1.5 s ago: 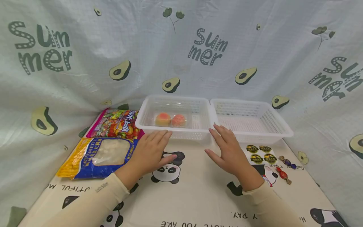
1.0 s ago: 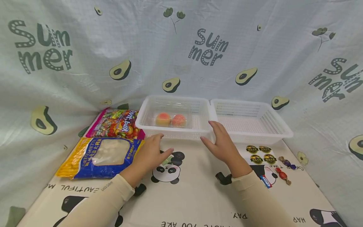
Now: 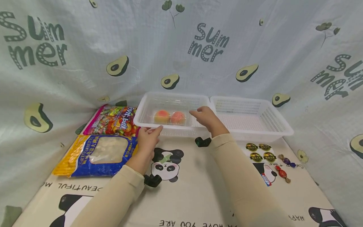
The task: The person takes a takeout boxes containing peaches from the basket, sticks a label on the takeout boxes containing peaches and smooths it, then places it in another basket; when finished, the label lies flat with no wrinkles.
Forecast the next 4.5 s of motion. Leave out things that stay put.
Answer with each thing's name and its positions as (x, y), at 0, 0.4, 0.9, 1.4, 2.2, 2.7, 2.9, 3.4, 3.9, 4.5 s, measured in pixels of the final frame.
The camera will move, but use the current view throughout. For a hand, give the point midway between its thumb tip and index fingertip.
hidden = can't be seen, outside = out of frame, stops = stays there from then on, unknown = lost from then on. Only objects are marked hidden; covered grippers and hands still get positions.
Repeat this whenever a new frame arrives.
clear plastic takeout box with two peaches: (170, 113) (170, 113) (169, 114) (170, 113) (176, 109) (180, 108) (182, 110) (184, 118) (186, 131) (190, 148)
right hand: (192, 111) (188, 112) (184, 115) (185, 113) (194, 106) (202, 108) (204, 109) (209, 120) (215, 134) (219, 151)

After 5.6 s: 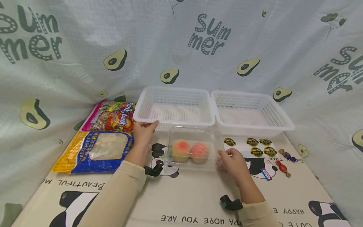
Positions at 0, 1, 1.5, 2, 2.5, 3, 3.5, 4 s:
oval black and gold label sticker: (230, 142) (230, 142) (230, 142) (230, 142) (229, 142) (230, 141) (231, 141) (229, 134)
left hand: (150, 118) (166, 138) (176, 147) (176, 150) (177, 150) (176, 151) (176, 148) (177, 140)
right hand: (219, 153) (235, 144) (236, 143) (230, 144) (233, 142) (234, 142) (234, 143) (232, 135)

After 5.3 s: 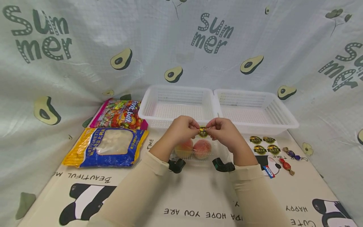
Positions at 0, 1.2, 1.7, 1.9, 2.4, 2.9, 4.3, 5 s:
left hand: (197, 131) (194, 136) (193, 139) (193, 140) (190, 135) (182, 135) (173, 142) (171, 144)
right hand: (204, 129) (202, 138) (202, 140) (202, 140) (205, 137) (215, 129) (254, 123) (253, 123)

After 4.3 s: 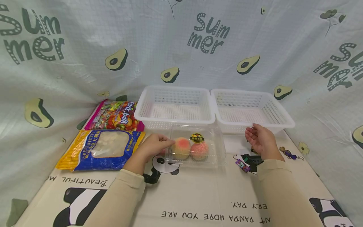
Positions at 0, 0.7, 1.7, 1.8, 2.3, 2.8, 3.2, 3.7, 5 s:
clear plastic takeout box with two peaches: (194, 146) (194, 147) (195, 144) (196, 142) (208, 123) (219, 107) (229, 105) (236, 106) (245, 112)
oval black and gold label sticker: (197, 138) (197, 138) (198, 138) (200, 136) (212, 113) (221, 96) (231, 94) (239, 97) (244, 104)
left hand: (170, 143) (168, 145) (166, 147) (168, 145) (179, 121) (194, 105) (206, 101) (219, 97) (229, 105)

